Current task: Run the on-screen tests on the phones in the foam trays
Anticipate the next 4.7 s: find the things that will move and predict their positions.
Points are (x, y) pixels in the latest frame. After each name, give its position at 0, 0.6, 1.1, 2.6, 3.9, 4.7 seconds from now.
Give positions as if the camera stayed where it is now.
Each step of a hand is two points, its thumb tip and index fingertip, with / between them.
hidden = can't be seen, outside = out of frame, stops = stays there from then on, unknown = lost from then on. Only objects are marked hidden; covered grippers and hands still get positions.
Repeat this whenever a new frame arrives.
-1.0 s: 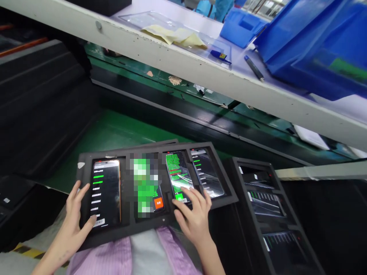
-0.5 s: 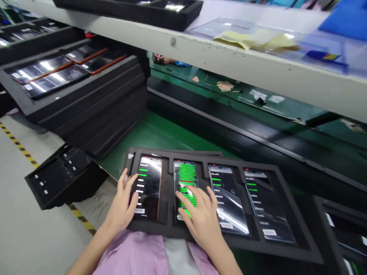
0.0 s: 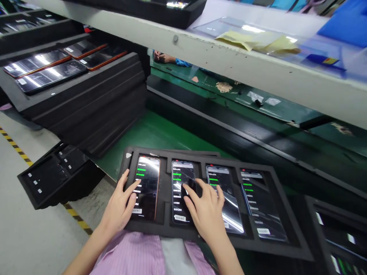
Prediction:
left hand: (133, 192)/(139, 181) (133, 191)/(134, 177) (136, 195)/(134, 176) (132, 197)/(130, 169) (135, 189)/(129, 167) (148, 196)/(179, 187)
right hand: (188, 197)/(184, 186) (245, 207)/(239, 197) (280, 230)/(280, 218) (189, 213)/(182, 202) (246, 225)/(232, 212) (236, 205)/(260, 195)

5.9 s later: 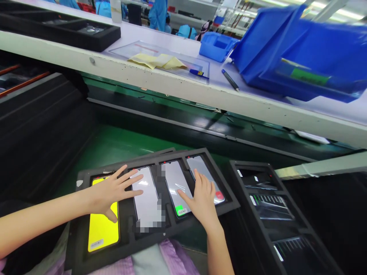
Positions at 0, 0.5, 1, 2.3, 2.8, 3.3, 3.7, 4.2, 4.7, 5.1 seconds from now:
black foam tray holding four phones: (159, 199) (159, 199) (159, 199) hidden hidden hidden (162, 189) stops
left hand: (111, 218)/(142, 193) (113, 215)/(141, 191) (111, 192)/(118, 175) unknown
right hand: (179, 189)/(193, 170) (184, 187)/(195, 171) (230, 211)/(214, 200) (183, 211)/(188, 193) (185, 206)/(199, 193) (186, 200)/(188, 190) (165, 214)/(159, 204) (149, 207)/(147, 199) (154, 201)/(149, 192) (155, 204)/(149, 198)

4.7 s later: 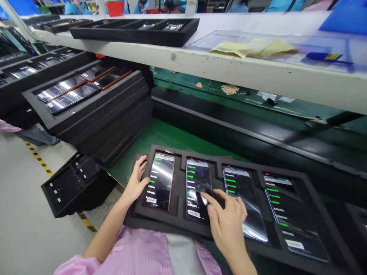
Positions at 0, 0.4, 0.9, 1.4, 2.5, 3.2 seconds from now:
left hand: (150, 179)/(146, 157) (149, 190)/(146, 164) (152, 189)/(145, 165) (152, 184)/(142, 164) (152, 185)/(147, 166) (155, 194)/(149, 171)
right hand: (208, 207)/(201, 195) (209, 211)/(200, 201) (210, 214)/(200, 204) (267, 230)/(247, 218) (332, 260)/(302, 237) (332, 264)/(301, 246)

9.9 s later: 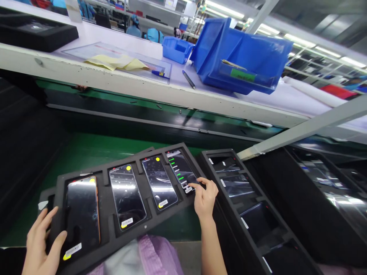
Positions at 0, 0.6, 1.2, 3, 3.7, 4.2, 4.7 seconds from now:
left hand: (65, 226)/(59, 207) (63, 239)/(75, 216) (70, 232)/(83, 219) unknown
right hand: (198, 186)/(188, 185) (196, 188)/(186, 183) (188, 188)/(178, 186) (164, 185)/(161, 185) (165, 184)/(163, 184) (165, 185)/(162, 184) (170, 187)/(162, 185)

